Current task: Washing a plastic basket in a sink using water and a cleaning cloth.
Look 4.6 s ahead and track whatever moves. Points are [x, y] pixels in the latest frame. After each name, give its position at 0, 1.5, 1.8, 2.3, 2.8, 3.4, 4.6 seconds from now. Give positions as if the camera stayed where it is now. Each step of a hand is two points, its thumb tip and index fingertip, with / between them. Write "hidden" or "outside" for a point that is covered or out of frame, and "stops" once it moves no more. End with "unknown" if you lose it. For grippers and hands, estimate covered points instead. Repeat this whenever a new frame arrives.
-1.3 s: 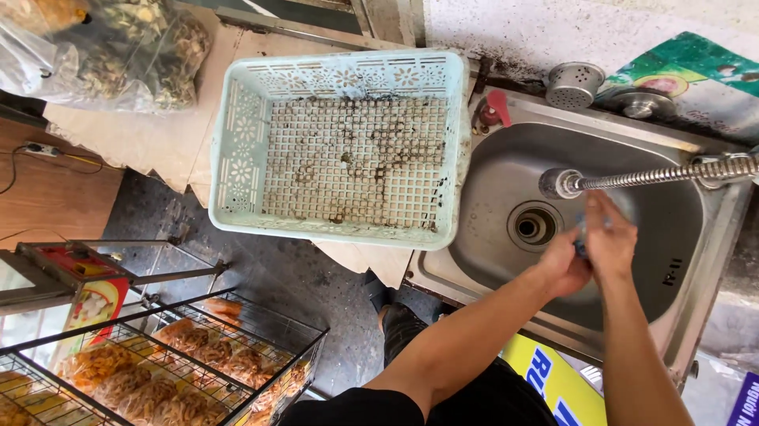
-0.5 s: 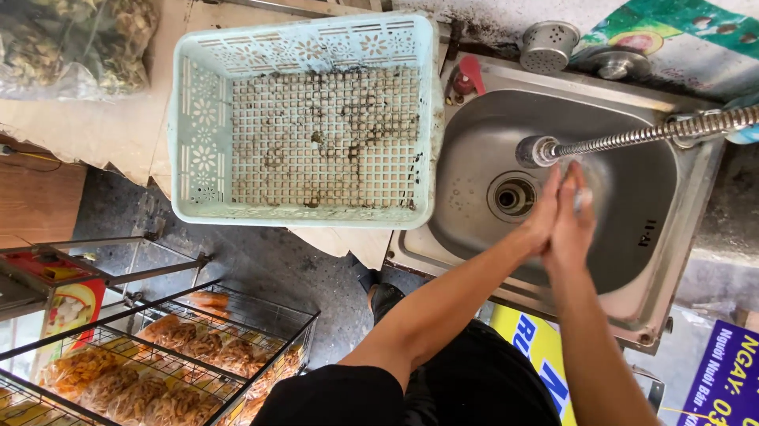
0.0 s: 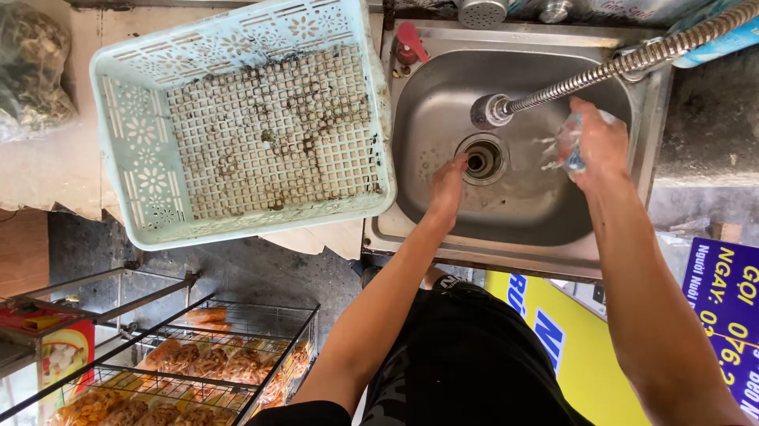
light blue plastic basket: [251, 128] [256, 140] [247, 141] [237, 132] [236, 136] [219, 121] [254, 94]
blue cleaning cloth: [576, 144] outside [169, 25] [228, 4] [198, 31] [92, 2] [265, 183]
left hand: [461, 156]/[468, 157] [119, 118]/[120, 108] [105, 114]/[108, 102] [101, 111]/[99, 85] [102, 99]/[94, 66] [72, 144]/[93, 134] [129, 92]/[119, 61]
right hand: [579, 97]/[576, 117] outside [184, 43]/[162, 9] [216, 21]/outside [212, 43]/[184, 6] [95, 2]/outside [269, 195]/[264, 177]

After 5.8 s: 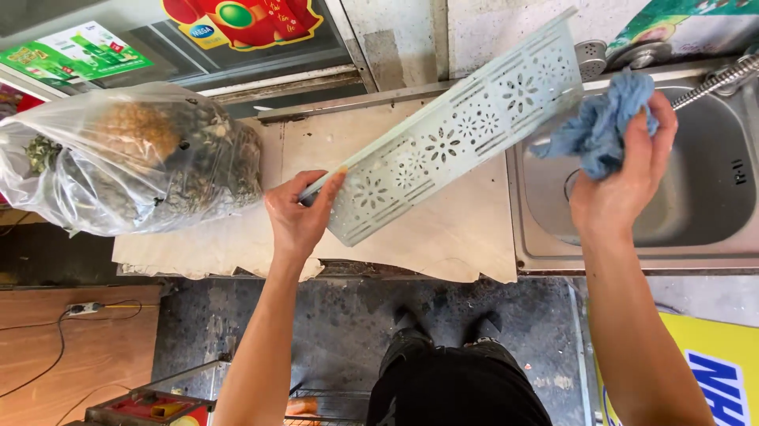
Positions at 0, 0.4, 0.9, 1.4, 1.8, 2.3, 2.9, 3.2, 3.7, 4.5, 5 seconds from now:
light blue plastic basket: [451, 136] [446, 111] [409, 124] [365, 156] [367, 152] [385, 177] [387, 190] [412, 172] [422, 116] [439, 121] [405, 135]
blue cleaning cloth: [602, 125] [371, 155] [579, 38] [483, 110] [506, 76] [507, 98] [529, 110] [577, 114] [538, 69] [431, 140] [389, 128]
left hand: [340, 178]/[332, 177] [333, 152]/[333, 159] [310, 146]/[314, 151] [343, 117]/[322, 149] [353, 141]/[315, 160] [373, 181]/[334, 177] [368, 169]/[329, 176] [352, 151]/[321, 151] [293, 111]/[302, 166] [316, 117]/[345, 160] [277, 141]/[305, 186]
right hand: [643, 121]/[644, 98] [374, 164]/[377, 140] [588, 32]/[582, 38] [446, 131]/[463, 106] [497, 96]/[504, 70] [497, 76]/[493, 105] [526, 88]/[516, 107] [627, 71]/[585, 90] [608, 20]/[580, 28] [370, 150]/[354, 134] [379, 112]/[388, 120]

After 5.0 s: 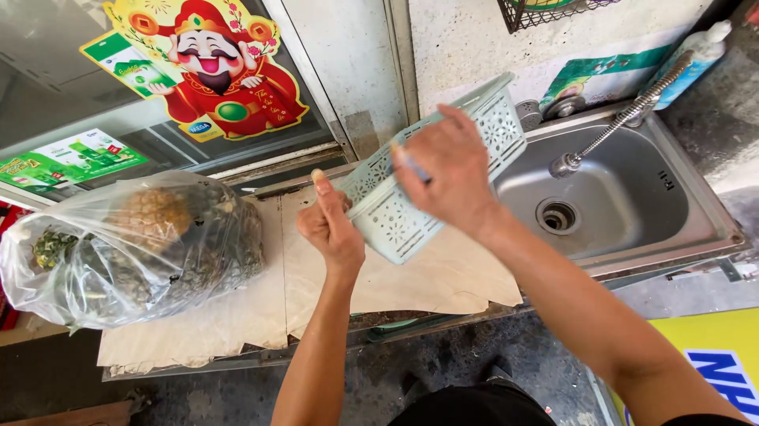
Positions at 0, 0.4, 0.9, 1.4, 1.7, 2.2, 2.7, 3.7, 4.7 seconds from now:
light blue plastic basket: [421, 172] [406, 189] [402, 195] [421, 157] [419, 120] [376, 141] [389, 200] [319, 185] [386, 202]
blue cleaning cloth: [412, 166] [465, 114] [479, 130] [459, 94] [369, 201] [488, 84] [445, 125] [540, 69] [362, 174]
left hand: [319, 189]/[339, 228] [290, 199]/[313, 234] [283, 216]/[302, 250] [298, 187]/[325, 228] [286, 169]/[318, 212] [261, 159]/[277, 193] [401, 185]/[356, 201] [271, 230]/[271, 252] [285, 280]/[312, 275]
right hand: [403, 154]/[408, 160] [465, 78]/[461, 104] [489, 66]/[489, 88] [478, 60]/[488, 42] [352, 210]/[350, 169] [503, 59]/[491, 53] [463, 101]/[469, 88] [544, 24]/[536, 37] [357, 145]/[366, 132]

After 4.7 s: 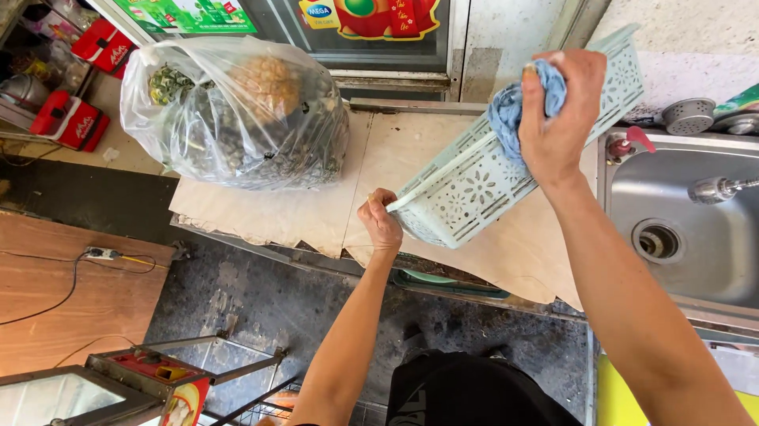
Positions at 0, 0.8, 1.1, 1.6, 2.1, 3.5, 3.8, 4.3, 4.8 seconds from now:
light blue plastic basket: [504, 154] [471, 118] [502, 101] [519, 94] [512, 94] [471, 137] [466, 145] [456, 150] [606, 126]
blue cleaning cloth: [522, 109] [524, 102] [462, 164] [440, 161] [434, 159] [532, 99] [571, 59] [594, 98] [694, 150]
left hand: [371, 195]/[393, 200] [390, 179]/[404, 200] [354, 171]/[373, 200] [368, 158]/[377, 186] [365, 157]/[382, 168] [336, 155]/[350, 181] [348, 157]/[351, 176] [502, 127]/[457, 135] [587, 71]/[545, 123]
right hand: [536, 71]/[554, 59] [517, 109]/[529, 86] [443, 181]/[431, 166] [424, 185]/[415, 171] [404, 193]/[403, 174] [511, 108]/[517, 98] [544, 88]/[542, 83] [619, 90]/[607, 85] [700, 151]/[700, 134]

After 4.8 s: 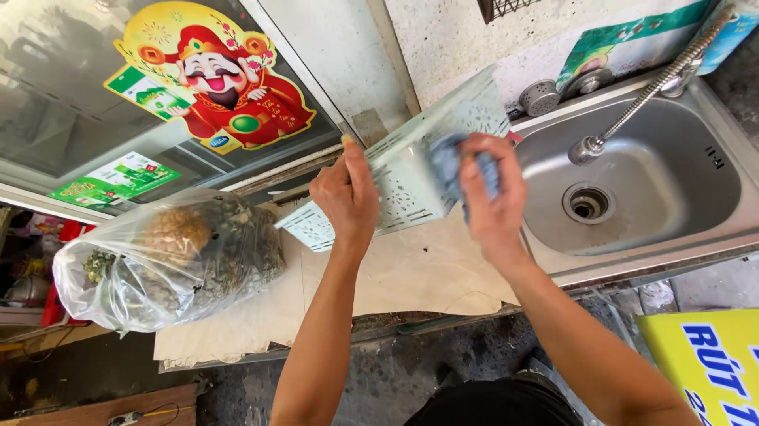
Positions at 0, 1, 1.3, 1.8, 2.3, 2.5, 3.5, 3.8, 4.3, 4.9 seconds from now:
light blue plastic basket: [401, 172] [387, 197] [411, 170] [397, 163] [427, 218] [432, 218] [443, 205] [438, 205] [428, 213] [431, 213]
blue cleaning cloth: [460, 168] [453, 125] [386, 144] [432, 155] [527, 198] [507, 206] [372, 201] [467, 147] [438, 158] [380, 191]
left hand: [355, 146]/[360, 187] [316, 192]/[340, 220] [292, 190]/[317, 220] [335, 200]/[359, 217] [511, 260]/[491, 270] [379, 227]/[359, 210] [351, 223]/[324, 194] [345, 222]/[321, 193] [342, 217]/[324, 197] [342, 213]/[328, 198]
right hand: [461, 169]/[460, 154] [458, 100]/[456, 114] [392, 169]/[386, 149] [439, 169]/[448, 149] [546, 177]/[532, 169] [502, 202]/[509, 184] [381, 196]/[386, 196] [461, 156]/[472, 149] [437, 158]/[444, 148] [381, 184]/[385, 180]

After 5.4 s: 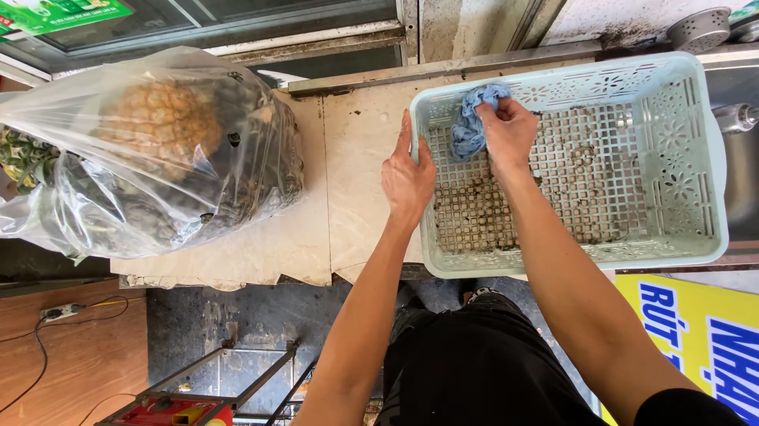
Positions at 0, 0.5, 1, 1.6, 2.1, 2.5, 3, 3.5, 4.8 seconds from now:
light blue plastic basket: [560, 169] [564, 167] [559, 177] [571, 176] [562, 172] [568, 171] [569, 168] [573, 166] [583, 153]
blue cleaning cloth: [474, 120] [456, 121] [616, 98] [445, 97] [626, 92] [484, 131] [544, 128] [478, 181] [436, 216]
left hand: [423, 143]/[404, 111] [422, 145]/[403, 112] [425, 147]/[407, 110] [429, 144]/[410, 112] [429, 144]/[411, 107] [428, 145]/[409, 111] [431, 140]/[413, 110] [425, 127]/[413, 107] [424, 133]/[419, 120]
right hand: [479, 105]/[480, 110] [471, 101]/[468, 110] [629, 77]/[636, 69] [471, 117]/[461, 90] [621, 112]/[633, 94] [455, 150]/[452, 138] [529, 144]/[523, 127] [486, 179]/[464, 172] [448, 211]/[438, 195]

